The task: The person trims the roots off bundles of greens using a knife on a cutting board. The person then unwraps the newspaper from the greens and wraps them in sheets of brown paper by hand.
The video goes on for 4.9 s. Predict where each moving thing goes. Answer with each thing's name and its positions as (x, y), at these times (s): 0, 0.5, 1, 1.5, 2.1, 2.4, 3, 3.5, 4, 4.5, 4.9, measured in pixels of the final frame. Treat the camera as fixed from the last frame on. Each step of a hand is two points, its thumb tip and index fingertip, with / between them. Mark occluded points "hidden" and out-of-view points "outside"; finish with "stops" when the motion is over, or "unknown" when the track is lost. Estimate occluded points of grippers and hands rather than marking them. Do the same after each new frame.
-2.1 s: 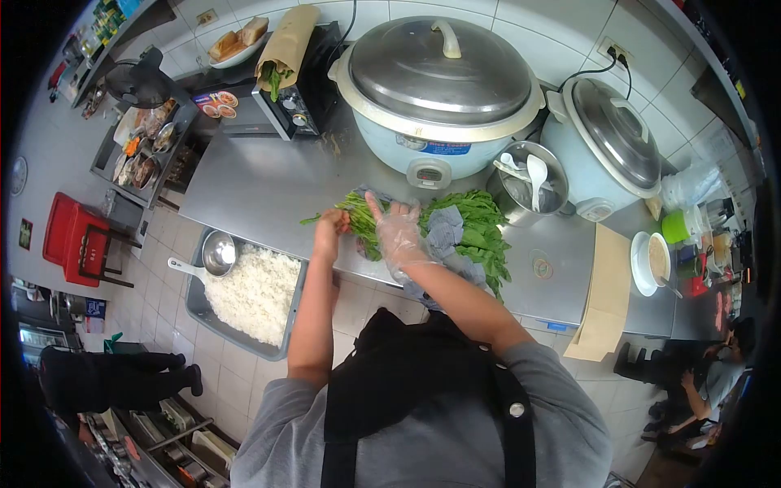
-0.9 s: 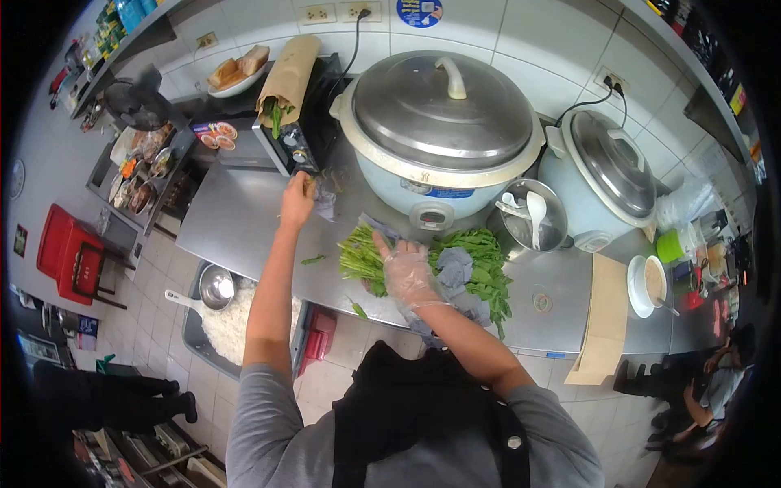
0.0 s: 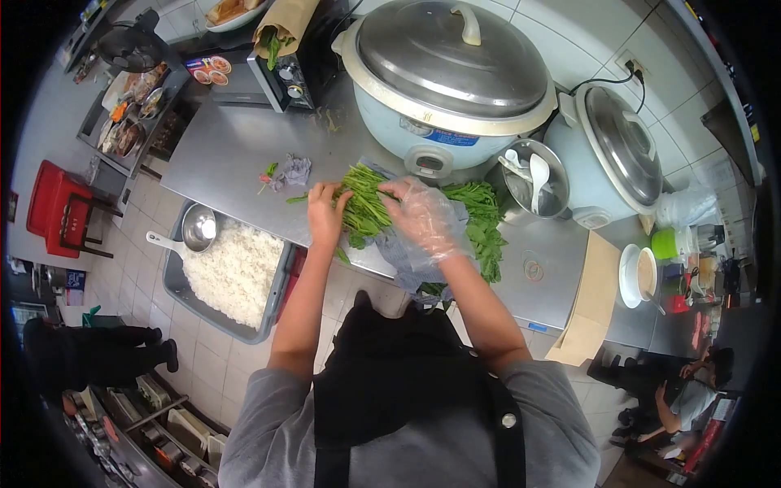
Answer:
bunch of leafy greens: (427, 217) (426, 219) (415, 214) (393, 216) (407, 209) (425, 217) (444, 221) (446, 227) stops
grey newspaper wrapping: (412, 259) (412, 259) (412, 259) (412, 259) (406, 259) (418, 248) (425, 244) (427, 260) stops
brown paper sheet: (593, 293) (593, 293) (593, 293) (593, 293) (593, 293) (593, 293) (592, 299) (611, 310) (615, 302) (614, 291) (624, 288)
brown paper sheet: hidden hidden hidden hidden hidden hidden (543, 346) (553, 346) (570, 349) (592, 314) (604, 308)
left hand: (347, 191)/(339, 184) (295, 158)/(292, 154) (334, 238)/(320, 235) (328, 229)/(325, 229) (334, 229)/(329, 223) (327, 226)/(325, 216) (491, 265)/(487, 259) (563, 331)/(558, 324) (561, 319)/(553, 314) (560, 327)/(556, 328) (582, 330)/(579, 331)
right hand: (389, 198)/(387, 185) (399, 211)/(398, 201) (357, 202)/(360, 198) (316, 163)/(323, 160) (407, 230)/(403, 215) (444, 257)/(444, 246) (591, 339)/(588, 339) (590, 345)/(582, 347) (616, 291)/(614, 290) (636, 290)/(632, 292) (641, 288)/(636, 287)

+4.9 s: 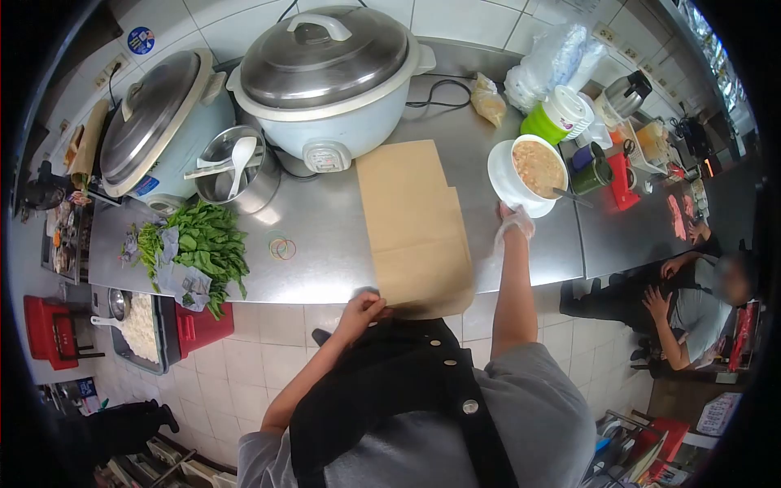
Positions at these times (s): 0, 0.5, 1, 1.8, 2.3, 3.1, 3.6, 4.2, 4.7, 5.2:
brown paper sheet: (409, 222) (400, 224) (405, 224) (414, 221) (415, 216) (359, 173) (371, 227) stops
brown paper sheet: (456, 250) (415, 302) (414, 302) (414, 302) (414, 302) (420, 260) (479, 329) stops
left hand: (382, 297)/(382, 299) (344, 283)/(336, 285) (292, 230)/(287, 224) (318, 393)/(320, 397) (346, 313)/(334, 304) (313, 244)/(315, 231) (344, 269)/(322, 257) (447, 379)/(445, 368) (538, 378)/(550, 365) (550, 300)/(555, 287)
right hand: (521, 201)/(516, 203) (470, 279)/(474, 288) (429, 273)/(460, 257) (459, 270)/(473, 263) (475, 233)/(471, 225) (437, 257)/(442, 234) (516, 312)/(514, 304) (465, 436)/(464, 434) (535, 377)/(532, 378) (554, 339)/(549, 341)

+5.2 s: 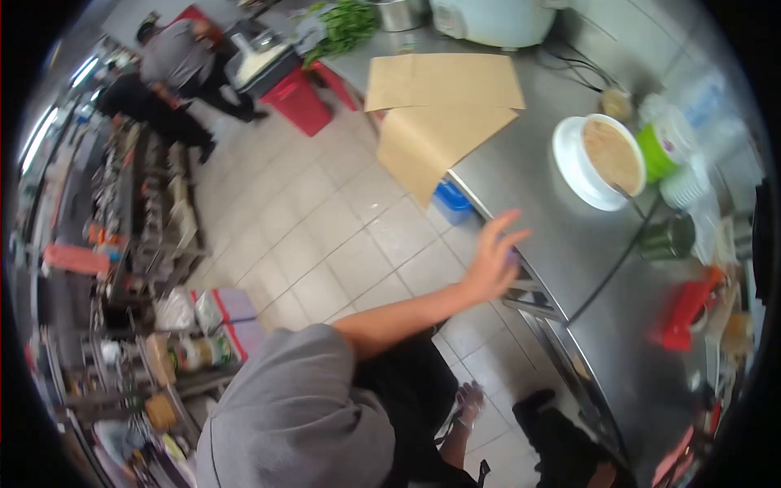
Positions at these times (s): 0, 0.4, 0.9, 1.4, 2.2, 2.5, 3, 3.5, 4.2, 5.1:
left hand: (508, 255)/(523, 228) (559, 258)/(559, 237) (568, 243)/(554, 231) (569, 235)/(551, 224) (558, 235)/(549, 226) (558, 237)/(551, 229) (553, 244)/(550, 231) (558, 242)/(550, 231) (565, 238)/(553, 233) (566, 238)/(554, 236)
right hand: (477, 381)/(472, 379) (479, 394)/(470, 391) (470, 422)/(457, 420) (468, 424)/(455, 423) stops

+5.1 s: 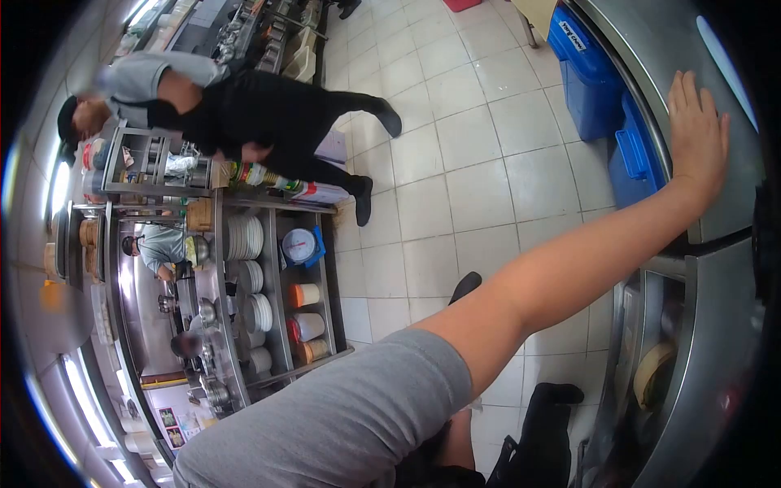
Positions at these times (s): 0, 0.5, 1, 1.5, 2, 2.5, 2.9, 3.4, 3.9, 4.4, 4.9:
left hand: (718, 109)/(703, 98) (720, 112)/(704, 99) (721, 114)/(706, 102) (722, 114)/(707, 104) (720, 113)/(708, 104) (721, 114)/(707, 103) (720, 113)/(708, 103) (709, 110)/(703, 95) (711, 118)/(706, 104) (714, 124)/(712, 113) (454, 322)/(454, 303)

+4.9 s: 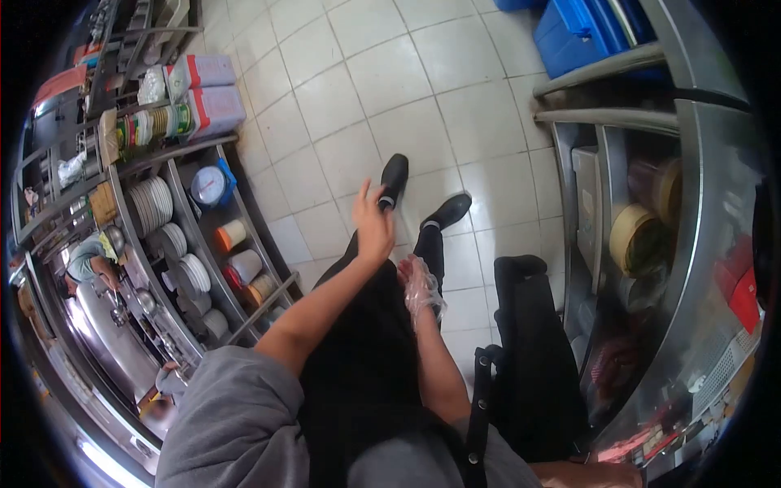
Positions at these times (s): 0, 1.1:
left hand: (391, 206)/(385, 183) (380, 309)/(373, 282)
right hand: (416, 254)/(409, 252) (403, 271)/(396, 266)

